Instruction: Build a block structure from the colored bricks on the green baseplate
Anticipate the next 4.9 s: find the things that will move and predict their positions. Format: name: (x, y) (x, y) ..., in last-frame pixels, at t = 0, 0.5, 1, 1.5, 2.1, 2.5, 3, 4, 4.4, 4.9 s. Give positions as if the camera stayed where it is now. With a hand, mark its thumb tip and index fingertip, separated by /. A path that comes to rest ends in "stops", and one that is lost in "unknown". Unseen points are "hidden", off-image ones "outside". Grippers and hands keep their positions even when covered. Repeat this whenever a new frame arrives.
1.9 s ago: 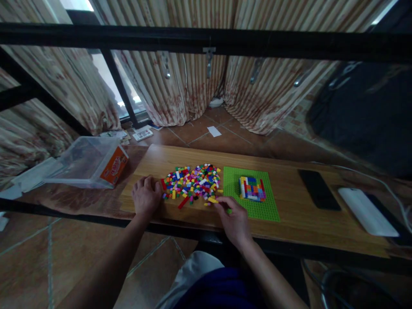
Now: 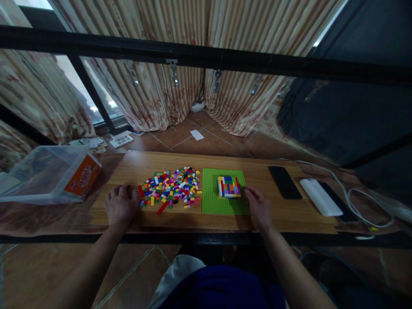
right hand: (246, 190)/(244, 187) (236, 191)/(236, 187) (236, 191)/(236, 188) (234, 191)/(236, 188) (240, 185)/(238, 190) (234, 187)/(236, 189) (206, 199)/(201, 198) (189, 191)/(186, 194) (190, 185)/(189, 184) (190, 185)/(186, 181)

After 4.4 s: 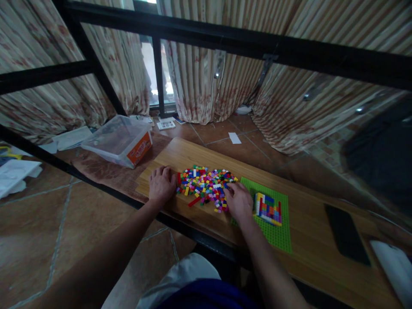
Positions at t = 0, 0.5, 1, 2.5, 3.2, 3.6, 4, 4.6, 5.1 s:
small lavender brick: hidden hidden (272, 229) (271, 213) (279, 211) (271, 209) (273, 211) (273, 212) (273, 215)
right hand: (226, 189)/(224, 187) (229, 190)/(224, 184) (275, 236)/(273, 228) (272, 215)/(269, 213) (279, 210)/(276, 211) (272, 210)/(273, 210) stops

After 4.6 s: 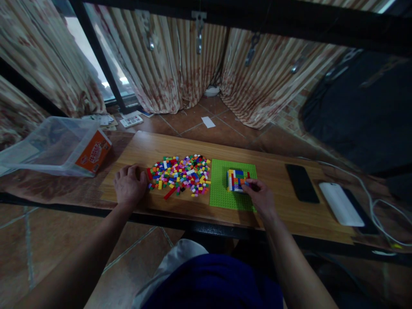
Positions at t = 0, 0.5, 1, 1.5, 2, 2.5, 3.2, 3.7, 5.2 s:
right hand: (242, 184)/(245, 182) (241, 184)/(245, 182) (243, 187)/(241, 186) (205, 192)/(203, 188) (198, 180)/(197, 180) (193, 182)/(191, 180) (195, 181)/(191, 185) (207, 183)/(200, 184) (193, 185)/(193, 186)

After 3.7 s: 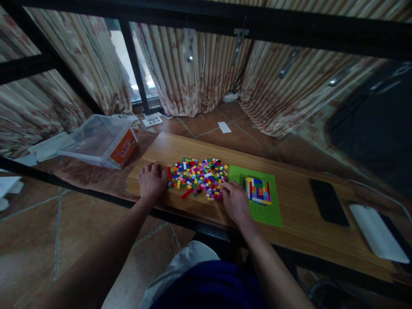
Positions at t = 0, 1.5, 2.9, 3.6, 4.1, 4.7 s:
small red brick: hidden (210, 186) (269, 200) (263, 191) (266, 191) (262, 191)
right hand: (225, 188)/(217, 187) (210, 187)/(210, 188) (270, 201)/(267, 200) (262, 194)/(260, 194) (266, 192)/(265, 192) (261, 190)/(266, 191)

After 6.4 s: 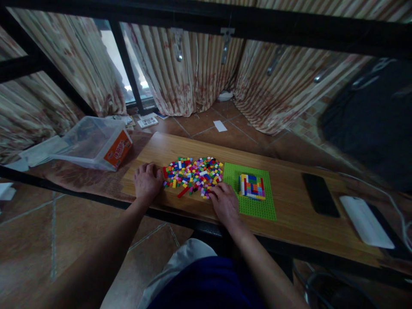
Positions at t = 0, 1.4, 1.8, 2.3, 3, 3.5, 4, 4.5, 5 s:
small orange brick: hidden hidden hidden hidden (243, 201) (256, 186) (252, 183) (251, 180) hidden
right hand: (210, 193)/(207, 191) (209, 190)/(209, 190) (208, 188)/(208, 190) (210, 188)/(210, 190) (245, 203)/(242, 202) (257, 191)/(254, 184) (254, 190)/(249, 182) (253, 190)/(245, 181) (260, 182)/(261, 176)

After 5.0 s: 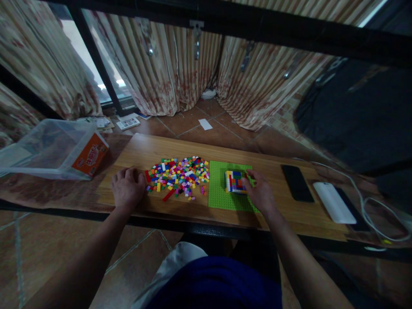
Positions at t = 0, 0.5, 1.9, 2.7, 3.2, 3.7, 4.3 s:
right hand: (244, 178)/(245, 172) (238, 182)/(244, 173) (229, 183)/(230, 174) (198, 166)/(202, 157) (187, 165)/(190, 158) (201, 172)/(199, 164) (188, 174)/(189, 164)

